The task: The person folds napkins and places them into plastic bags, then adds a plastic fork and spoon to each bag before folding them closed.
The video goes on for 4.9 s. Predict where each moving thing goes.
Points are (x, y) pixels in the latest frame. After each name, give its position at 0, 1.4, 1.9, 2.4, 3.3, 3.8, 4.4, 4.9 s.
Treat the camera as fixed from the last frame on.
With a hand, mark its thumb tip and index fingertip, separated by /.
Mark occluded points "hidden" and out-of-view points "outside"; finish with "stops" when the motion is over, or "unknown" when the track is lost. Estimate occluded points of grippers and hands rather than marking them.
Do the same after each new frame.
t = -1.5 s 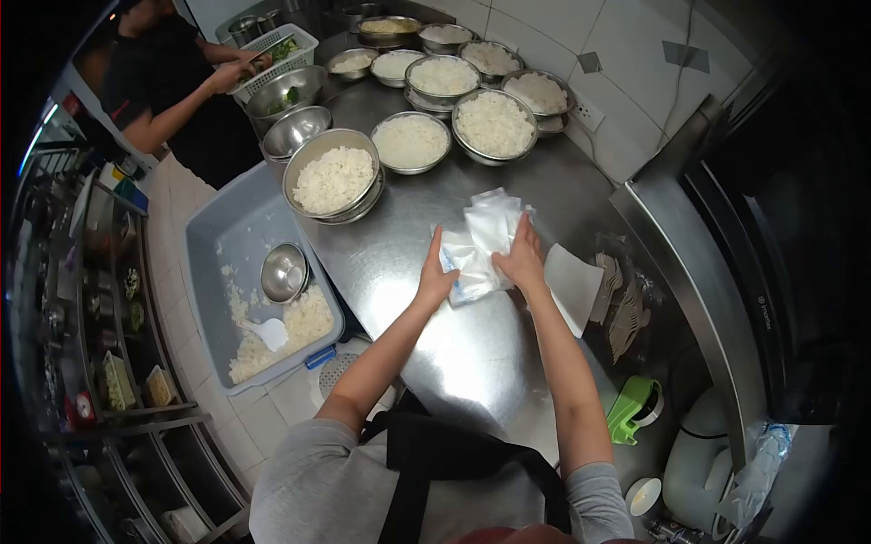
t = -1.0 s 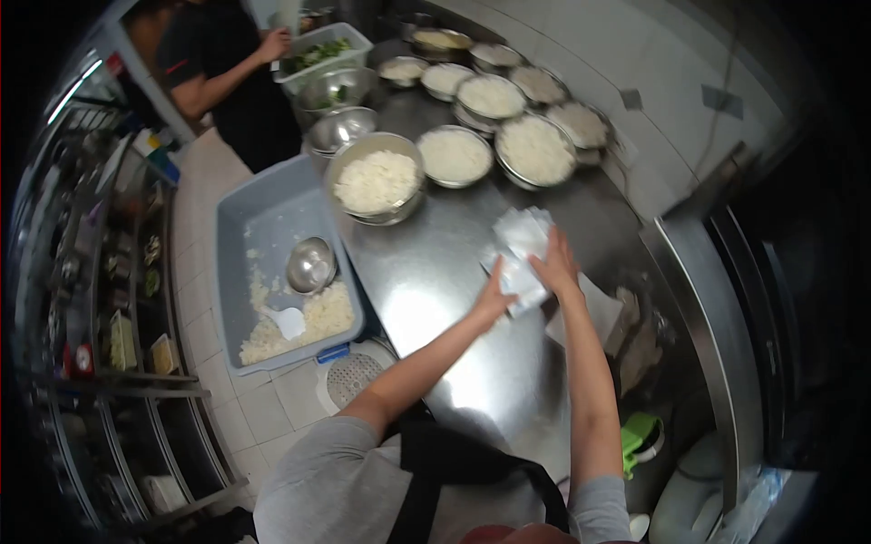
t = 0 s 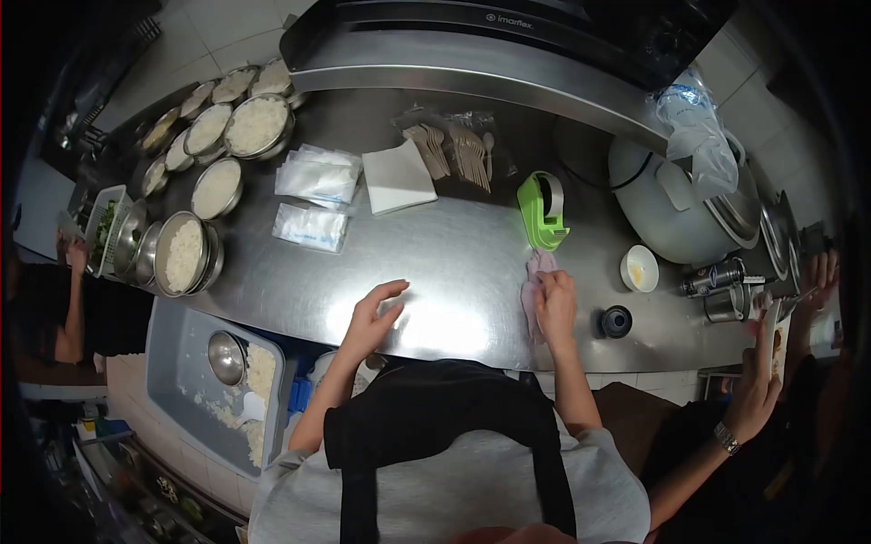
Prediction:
clear plastic bag with blue print: hidden hidden hidden (724, 165) (315, 312) (308, 298) (287, 294) (338, 293)
left hand: (401, 303)/(406, 282) (366, 323)/(363, 299) (451, 262)/(461, 230) (437, 301)/(441, 272) (343, 304)/(351, 299) (308, 302)/(308, 270) (273, 306)/(281, 279) (379, 343)/(377, 336)
right hand: (539, 285)/(540, 275) (566, 234)/(567, 221) (708, 140)/(719, 137) (531, 274)/(536, 258) (309, 289)/(296, 257) (368, 282)/(361, 278) (365, 268)/(359, 270) (378, 275)/(391, 274)

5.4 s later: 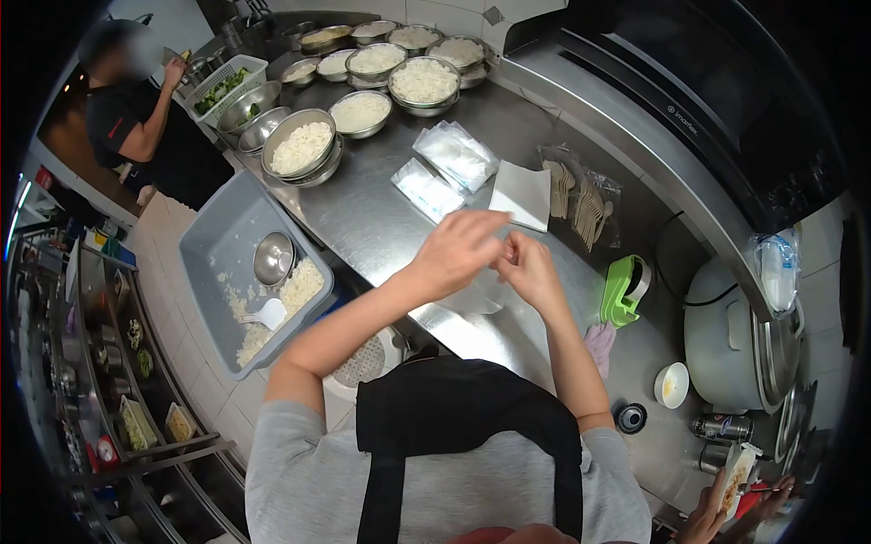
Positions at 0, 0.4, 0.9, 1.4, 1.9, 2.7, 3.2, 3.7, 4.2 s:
clear plastic bag with blue print: (479, 288) (475, 204) (440, 240) (432, 238) (432, 238) (432, 238) (432, 238) (432, 238) (430, 256)
white paper napkin: hidden hidden (520, 188) (519, 191) (453, 267) (458, 299) (456, 287) (446, 277) (451, 305)
left hand: (489, 245)/(496, 236) (432, 208)/(460, 191) (431, 308)/(450, 290) (453, 296)/(467, 286) (405, 235)/(453, 238) (438, 291)/(463, 293) (440, 283)/(444, 279) (427, 274)/(431, 271) (432, 308)/(435, 301)
right hand: (499, 256)/(511, 259) (526, 221)/(528, 202) (512, 216)/(517, 206) (524, 212)/(525, 210) (467, 304)/(463, 290) (474, 284)/(481, 280) (485, 292)/(481, 270) (476, 288)/(481, 263) (460, 305)/(469, 257)

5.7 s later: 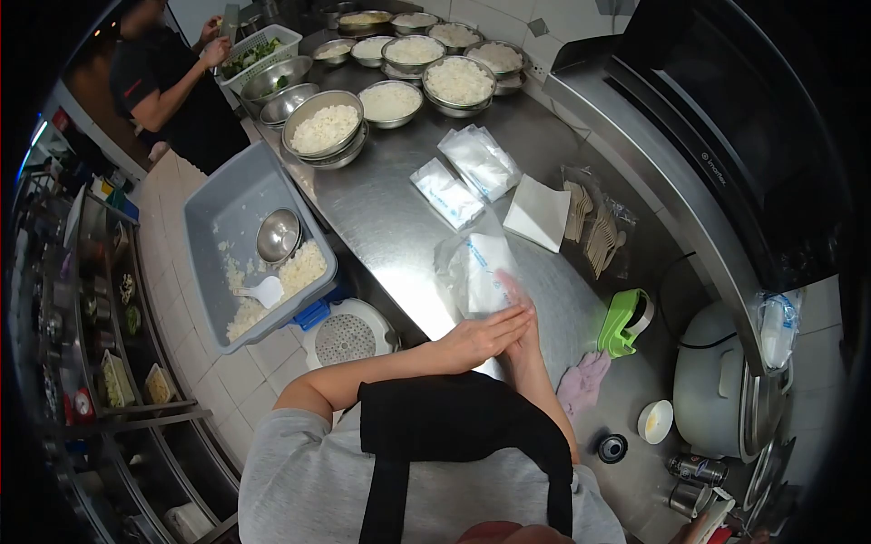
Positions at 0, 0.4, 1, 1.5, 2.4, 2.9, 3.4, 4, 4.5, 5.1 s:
clear plastic bag with blue print: (476, 269) (505, 259) (482, 251) (481, 276) (488, 271) (483, 284) (472, 283) (466, 283) (476, 272) (470, 265)
white paper napkin: (489, 272) (519, 266) (488, 266) (481, 271) (487, 275) (477, 277) (457, 276) (440, 259) (454, 264) (447, 256)
left hand: (502, 334)/(527, 316) (488, 317)/(518, 313) (496, 323)/(537, 306) (495, 332)/(531, 320) (495, 338)/(528, 326) (500, 345)/(537, 337) (505, 343)/(538, 331) (437, 271)/(444, 265) (437, 252)/(446, 234) (448, 258)/(452, 231)
right hand: (510, 292)/(503, 273) (519, 287)/(527, 267) (511, 276)/(499, 267) (498, 287)/(488, 278) (499, 275)/(494, 259) (484, 280)/(478, 264) (460, 274)/(456, 266) (456, 255)/(462, 228) (479, 280)/(485, 258) (487, 281)/(485, 274)

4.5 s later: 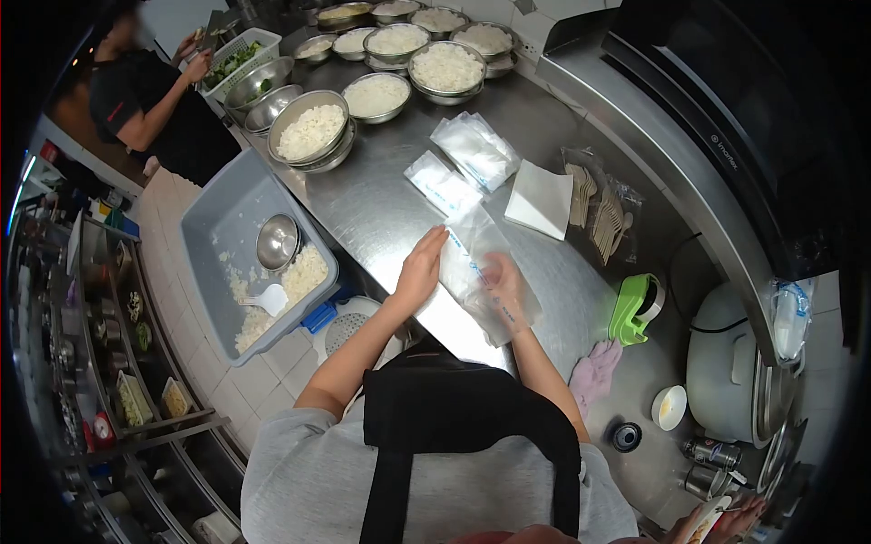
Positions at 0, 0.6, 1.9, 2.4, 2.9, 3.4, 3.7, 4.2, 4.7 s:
clear plastic bag with blue print: (479, 269) (472, 265) (455, 267) (464, 261) (466, 257) (462, 261) stops
white paper napkin: (456, 261) (448, 255) (418, 254) (433, 251) (426, 241) (431, 250) stops
left hand: (437, 251)/(445, 231) (449, 256)/(451, 228) (424, 266)/(428, 246) (419, 225)/(413, 211) (441, 253)/(431, 224) (451, 260)/(434, 225) (464, 281)/(437, 225) (439, 278)/(441, 261) (473, 251)/(484, 248)
right hand: (483, 275)/(488, 252) (491, 277)/(489, 269) (442, 286)/(440, 257) (456, 279)/(449, 254) (448, 283)/(436, 256) (467, 297)/(461, 267) (560, 265)/(557, 261) (578, 224)/(584, 224) (560, 279)/(559, 278)

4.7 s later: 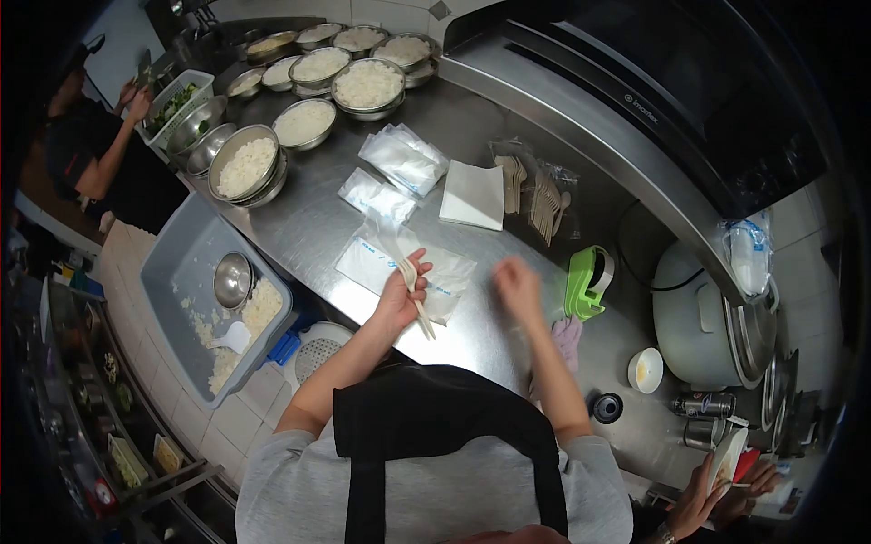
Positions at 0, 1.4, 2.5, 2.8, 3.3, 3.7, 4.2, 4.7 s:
clear plastic bag with blue print: (406, 269) (406, 269) (406, 269) (406, 269) (403, 269) (408, 278) (430, 245) (458, 229)
white paper napkin: (367, 262) (367, 262) (367, 262) (367, 262) (367, 262) (382, 273) (389, 254) (411, 244)
beige plastic fork and spoon: (415, 296) (352, 309) (387, 313) (508, 314) (456, 294) (437, 293) (427, 268) (447, 254)
left hand: (411, 256)/(422, 251) (329, 272)/(333, 265) (335, 258)/(357, 276) (457, 312)/(455, 284) (443, 314)/(448, 298) (433, 245)/(433, 245) (439, 218)/(433, 218) (454, 197)/(446, 196)
right hand: (501, 267)/(500, 266) (367, 323)/(362, 308) (414, 330)/(400, 322) (526, 340)/(516, 337) (480, 305)/(472, 312) (464, 275)/(462, 285) (450, 258)/(457, 262) (504, 193)/(508, 173)

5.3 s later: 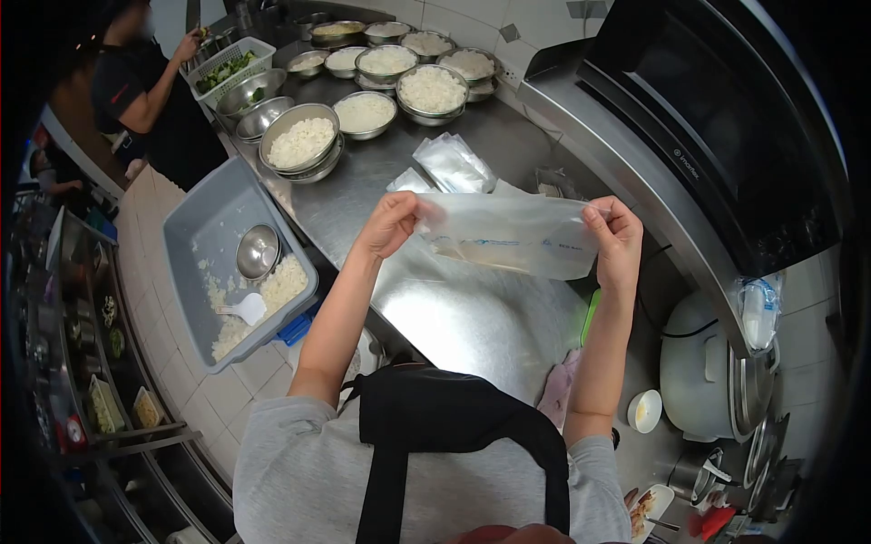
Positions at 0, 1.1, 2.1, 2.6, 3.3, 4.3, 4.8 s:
clear plastic bag with blue print: (506, 235) (447, 295) (444, 307) (450, 296) stops
white paper napkin: (460, 228) (423, 291) (404, 301) (425, 293) (428, 293) (430, 296) (437, 287)
beige plastic fork and spoon: (483, 260) hidden hidden hidden hidden (442, 307) (447, 301)
left hand: (411, 198)/(430, 200) (406, 325)/(406, 319) (402, 322)/(397, 322) (400, 321)/(396, 317) (401, 310)/(398, 306) (398, 303)/(393, 287) (405, 285)/(403, 254)
right hand: (585, 204)/(585, 210) (438, 332)/(438, 304) (422, 317)/(423, 283) (490, 311)/(491, 303) (501, 294)/(507, 284) (503, 289)/(506, 292) (509, 280)/(510, 288)

